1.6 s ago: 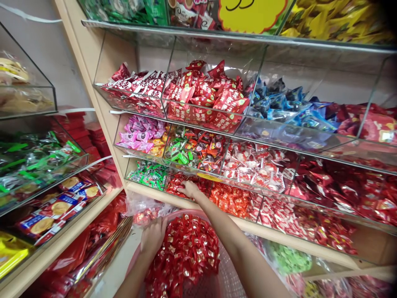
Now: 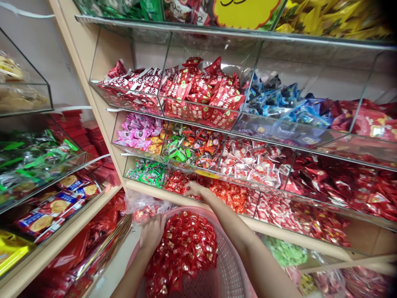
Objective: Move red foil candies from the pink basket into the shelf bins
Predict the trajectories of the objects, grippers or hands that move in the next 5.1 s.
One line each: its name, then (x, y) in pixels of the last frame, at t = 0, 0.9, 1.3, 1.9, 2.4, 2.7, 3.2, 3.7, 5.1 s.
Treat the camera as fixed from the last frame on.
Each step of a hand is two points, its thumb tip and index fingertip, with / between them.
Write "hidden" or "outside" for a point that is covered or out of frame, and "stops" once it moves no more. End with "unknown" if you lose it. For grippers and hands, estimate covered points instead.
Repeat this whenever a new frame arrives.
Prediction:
small red-orange foil candy: hidden hidden hidden (204, 226) (222, 223) (227, 228) (222, 229) hidden hidden
left hand: (165, 217)/(161, 219) (165, 217)/(162, 220) (165, 217)/(162, 218) (197, 227)/(197, 227) (201, 225)/(199, 224) (206, 221)/(206, 223) (204, 222)/(204, 225) (170, 205)/(171, 203) (165, 217)/(163, 215)
right hand: (186, 196)/(188, 194) (205, 223)/(203, 220) (206, 229)/(205, 226) (198, 231)/(198, 234) (218, 227)/(217, 230) (222, 232)/(226, 238) (218, 232)/(219, 232) (212, 223)/(212, 223) (188, 191)/(188, 182)

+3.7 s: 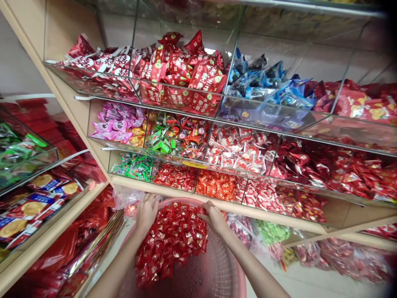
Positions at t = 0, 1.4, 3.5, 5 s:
pink plastic basket: (182, 258) (178, 249) (179, 248) (180, 256)
left hand: (159, 199)/(160, 196) (154, 210)/(153, 209) stops
right hand: (201, 213)/(202, 212) (178, 183)/(178, 174) (176, 174)/(176, 171) (191, 216)/(191, 210)

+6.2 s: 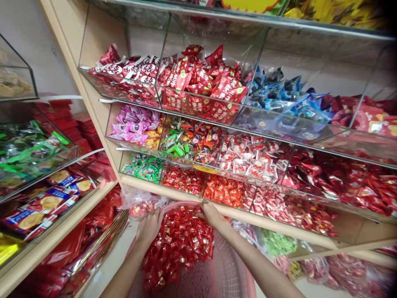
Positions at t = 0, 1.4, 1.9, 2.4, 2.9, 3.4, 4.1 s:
right hand: (198, 214)/(200, 210) (183, 224)/(184, 214) (182, 225)/(185, 216) (185, 225)/(187, 217) (183, 223)/(187, 219) (181, 223)/(185, 215) (176, 210)/(174, 208)

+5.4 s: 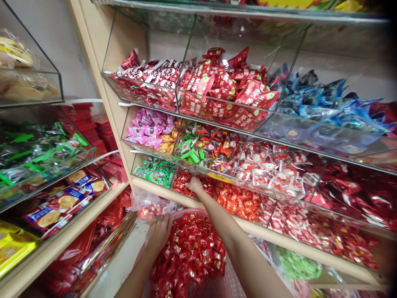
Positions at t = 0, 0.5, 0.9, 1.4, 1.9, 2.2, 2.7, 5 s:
pink plastic basket: (195, 268) (197, 272) (197, 277) (201, 279) stops

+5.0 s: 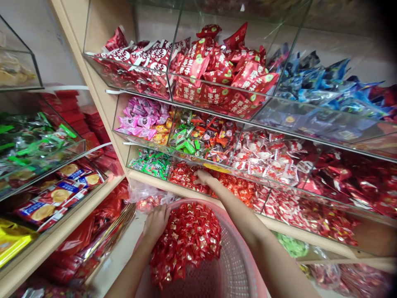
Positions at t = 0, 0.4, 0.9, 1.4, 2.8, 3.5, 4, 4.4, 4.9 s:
pink plastic basket: (198, 262) (196, 269) (194, 273) (194, 274) (194, 272) (198, 267) (197, 260) stops
red foil candy: (195, 178) (199, 201) hidden hidden hidden hidden hidden hidden hidden
handful of red foil candies: hidden hidden (182, 269) (164, 284) (172, 262) (193, 182) (202, 179) (201, 178) hidden
right hand: (195, 183)/(195, 180) (196, 209)/(200, 203) (185, 285)/(185, 279) outside/(163, 297) (172, 274)/(170, 269) (191, 188)/(190, 186) (202, 188)/(200, 179) (201, 186)/(201, 179) (203, 184)/(200, 184)

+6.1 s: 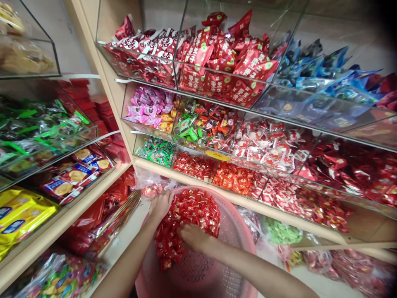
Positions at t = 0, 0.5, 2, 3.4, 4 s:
pink plastic basket: (197, 248) (196, 248) (196, 249) (198, 232) (199, 226)
handful of red foil candies: (182, 229) (173, 237) (200, 223) hidden (197, 164)
right hand: (183, 242)/(179, 235) (172, 248)/(170, 242) (199, 233)/(196, 226) unknown

